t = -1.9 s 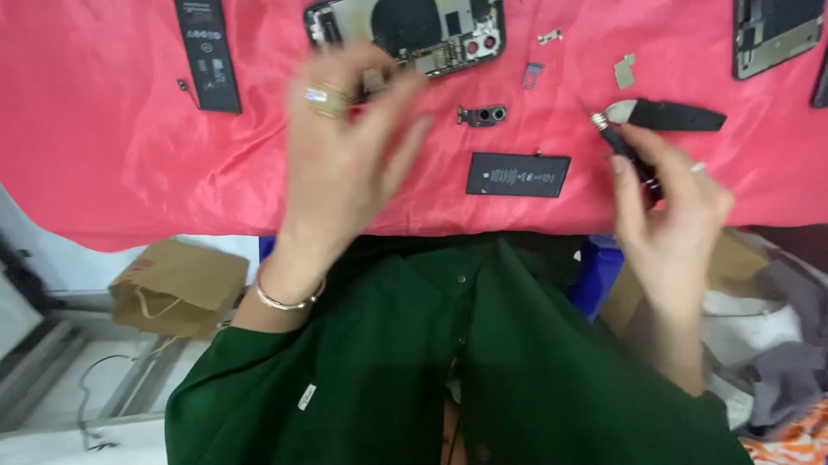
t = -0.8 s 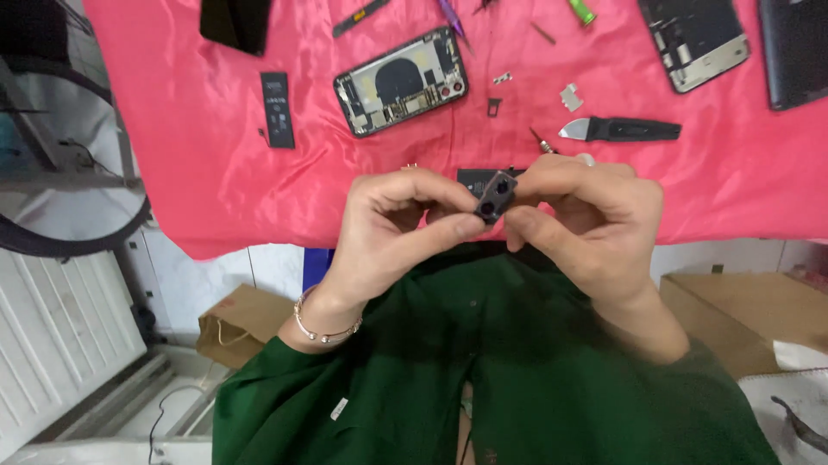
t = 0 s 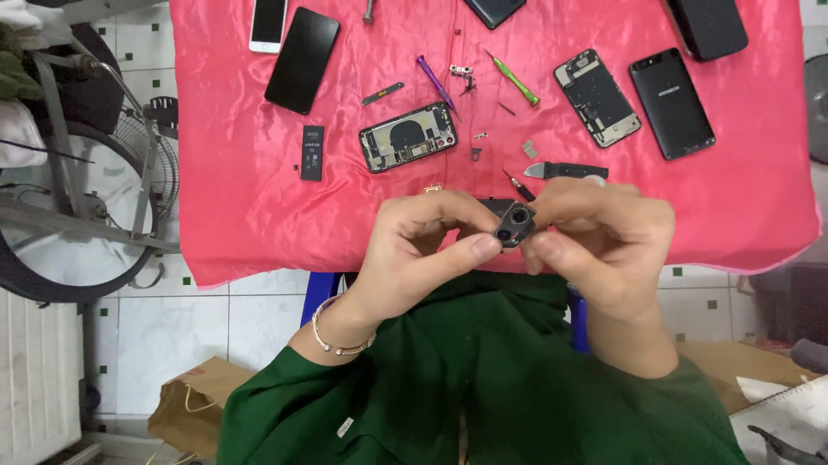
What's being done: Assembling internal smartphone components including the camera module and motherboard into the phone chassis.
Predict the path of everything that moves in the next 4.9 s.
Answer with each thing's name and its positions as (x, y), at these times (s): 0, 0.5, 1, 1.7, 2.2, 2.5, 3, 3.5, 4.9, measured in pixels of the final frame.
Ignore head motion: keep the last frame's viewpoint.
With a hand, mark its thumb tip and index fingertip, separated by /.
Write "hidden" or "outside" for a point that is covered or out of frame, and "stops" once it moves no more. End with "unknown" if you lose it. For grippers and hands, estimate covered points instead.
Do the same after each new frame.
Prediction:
dual-lens camera module: (514, 225) (502, 257) (502, 260) (484, 278) (484, 282) (485, 282) (485, 283) (493, 268) (447, 87)
left hand: (494, 246)/(496, 232) (481, 273)/(477, 264) (483, 281)/(480, 273) (472, 296)/(466, 288) (476, 301)/(472, 297) (476, 301)/(473, 298) (474, 302)/(470, 298) (475, 287)/(480, 275) (432, 127)/(456, 106)
right hand: (534, 235)/(527, 224) (516, 271)/(493, 232) (510, 270)/(492, 244) (496, 283)/(505, 271) (502, 289)/(503, 271) (502, 289)/(503, 271) (502, 271)/(509, 266) (494, 285)/(478, 253) (457, 126)/(413, 109)

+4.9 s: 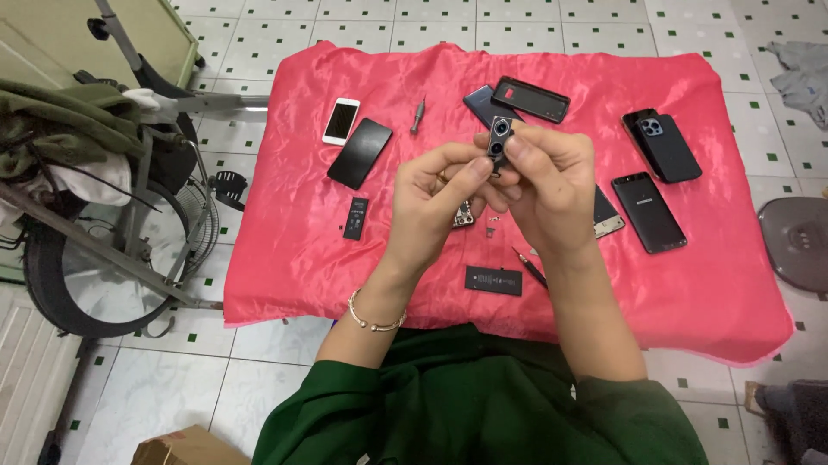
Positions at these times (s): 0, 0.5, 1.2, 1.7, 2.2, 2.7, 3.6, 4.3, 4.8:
dual-lens camera module: (498, 139) (506, 154) (505, 177) (478, 183) (482, 185) (485, 232) (497, 193) (492, 198) (516, 203)
open phone chassis: (463, 213) (463, 213) (463, 213) (463, 213) (463, 213) (463, 213) (467, 161) (474, 194) (476, 210)
left hand: (488, 159)/(502, 152) (490, 175)/(500, 160) (454, 183)/(465, 182) (480, 191)/(472, 157) (481, 192)/(475, 166) (449, 217)/(442, 176) (460, 199)/(462, 194) (470, 201)/(463, 187) (469, 215)/(474, 206)
right hand: (504, 157)/(478, 150) (509, 150)/(481, 153) (510, 178)/(492, 187) (481, 189)/(469, 194) (484, 188)/(472, 194) (492, 232)/(484, 236) (500, 192)/(498, 197) (494, 199)/(499, 199) (515, 200)/(522, 205)

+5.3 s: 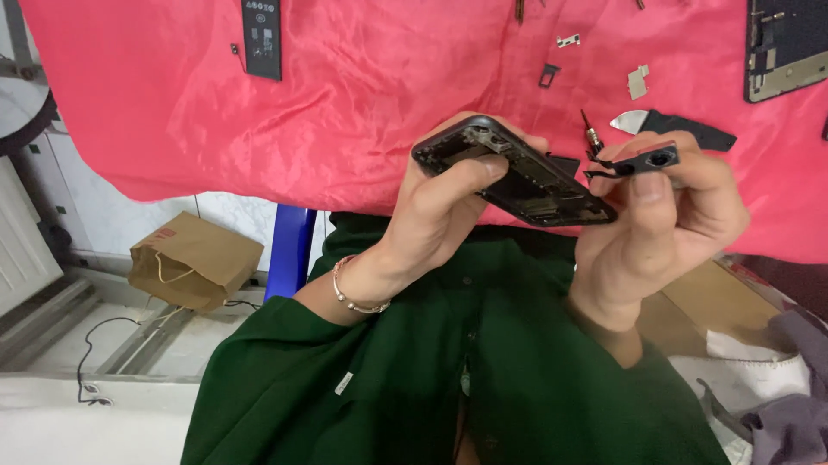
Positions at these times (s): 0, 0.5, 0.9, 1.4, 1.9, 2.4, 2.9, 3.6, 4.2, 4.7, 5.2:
dual-lens camera module: (646, 161) (644, 165) (642, 185) (659, 129) (605, 112) (497, 147) (482, 149) (467, 161) (460, 169) (457, 174) (442, 175)
open phone chassis: (515, 174) (508, 179) (506, 190) (519, 175) (525, 155) (556, 133) (546, 134) (531, 148) (519, 166) (509, 168) (504, 171)
left hand: (501, 166)/(524, 144) (510, 168)/(525, 149) (513, 172)/(525, 158) (472, 136)/(475, 176) (475, 156)/(472, 117) (484, 171)/(484, 117) (477, 182)/(487, 121) (457, 201)/(478, 135) (448, 207)/(472, 146) (449, 213)/(470, 152) (438, 205)/(461, 151)
right hand: (651, 165)/(645, 164) (648, 174)/(640, 178) (645, 190)/(636, 195) (658, 143)/(655, 152) (624, 109)/(625, 111) (511, 154)/(513, 147) (503, 181)/(495, 158) (477, 194)/(468, 167) (487, 194)/(468, 179) (476, 202)/(470, 188) (475, 196)/(474, 187)

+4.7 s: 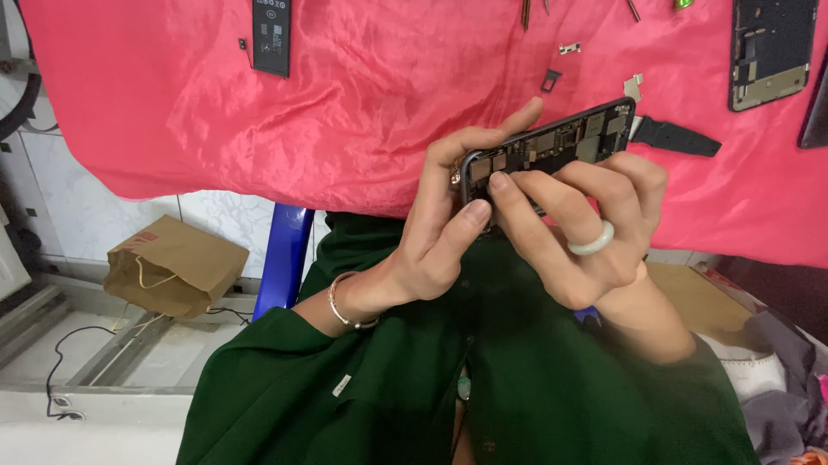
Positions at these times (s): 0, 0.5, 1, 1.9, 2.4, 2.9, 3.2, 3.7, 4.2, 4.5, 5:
dual-lens camera module: (488, 165) (475, 165) (466, 173) hidden hidden (483, 152) (478, 151) (477, 149) (477, 157) stops
open phone chassis: (550, 155) (545, 158) (543, 199) (558, 208) (556, 206) (564, 192) (566, 190) (563, 193) (566, 199) stops
left hand: (482, 202)/(503, 144) (473, 193)/(493, 142) (476, 189)/(495, 147) (478, 177)/(528, 160) (478, 173)/(522, 157) (498, 164)/(524, 124) (518, 167)/(523, 128) (521, 167)/(520, 136) (524, 179)/(524, 147) (529, 182)/(527, 155) (526, 182)/(533, 159)
right hand: (508, 192)/(499, 179) (502, 188)/(502, 179) (597, 176)/(619, 141) (610, 195)/(633, 174) (606, 196)/(629, 174) (610, 170)/(641, 139) (613, 170)/(644, 138) (611, 180)/(647, 151) (611, 194)/(647, 167) (610, 195)/(649, 166) (608, 206)/(649, 172)

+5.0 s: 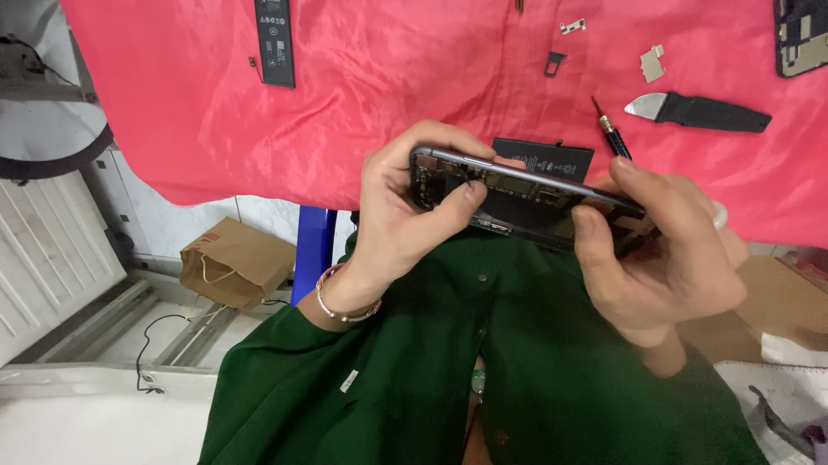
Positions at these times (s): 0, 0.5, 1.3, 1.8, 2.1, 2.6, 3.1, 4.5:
dual-lens camera module: (436, 164) (435, 165) (433, 166) (451, 135) (471, 77) hidden hidden hidden
open phone chassis: (530, 203) (529, 205) (524, 202) (568, 186) (670, 172) hidden hidden hidden
left hand: (481, 181)/(485, 158) (483, 187)/(484, 163) (474, 190)/(478, 158) (514, 165)/(507, 127) (594, 139)/(595, 53) unknown
right hand: (583, 202)/(624, 163) (584, 207)/(628, 174) (582, 201)/(623, 165) (640, 167)/(702, 111) outside unknown

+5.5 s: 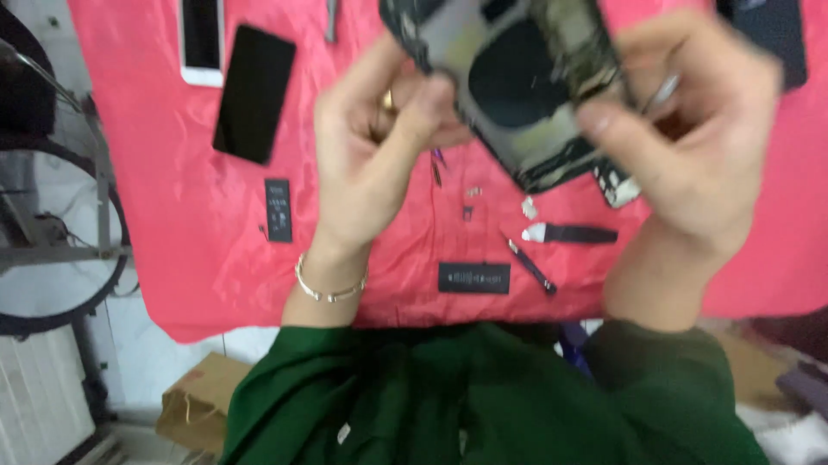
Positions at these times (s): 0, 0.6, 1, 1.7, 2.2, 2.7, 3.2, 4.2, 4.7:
dual-lens camera module: hidden (566, 46) (578, 95) (491, 60) (469, 122) hidden hidden hidden (528, 115)
open phone chassis: (517, 78) (500, 138) (506, 172) (517, 161) (510, 201) (510, 221) (515, 217) (527, 231) (547, 183)
left hand: (444, 87)/(440, 14) (431, 134)/(447, 68) (438, 162)/(458, 100) (493, 164)/(490, 151) (507, 173)/(499, 166) (494, 183)/(474, 196) (498, 176)/(491, 180) (498, 192)/(476, 188) (545, 167)/(535, 106)
right hand: (579, 104)/(609, 57) (537, 200)/(518, 185) (546, 247)/(528, 218) (568, 175)/(631, 204) (559, 207)/(606, 226) (554, 217)/(586, 228) (554, 214)/(590, 228) (558, 214)/(616, 223) (589, 179)/(599, 202)

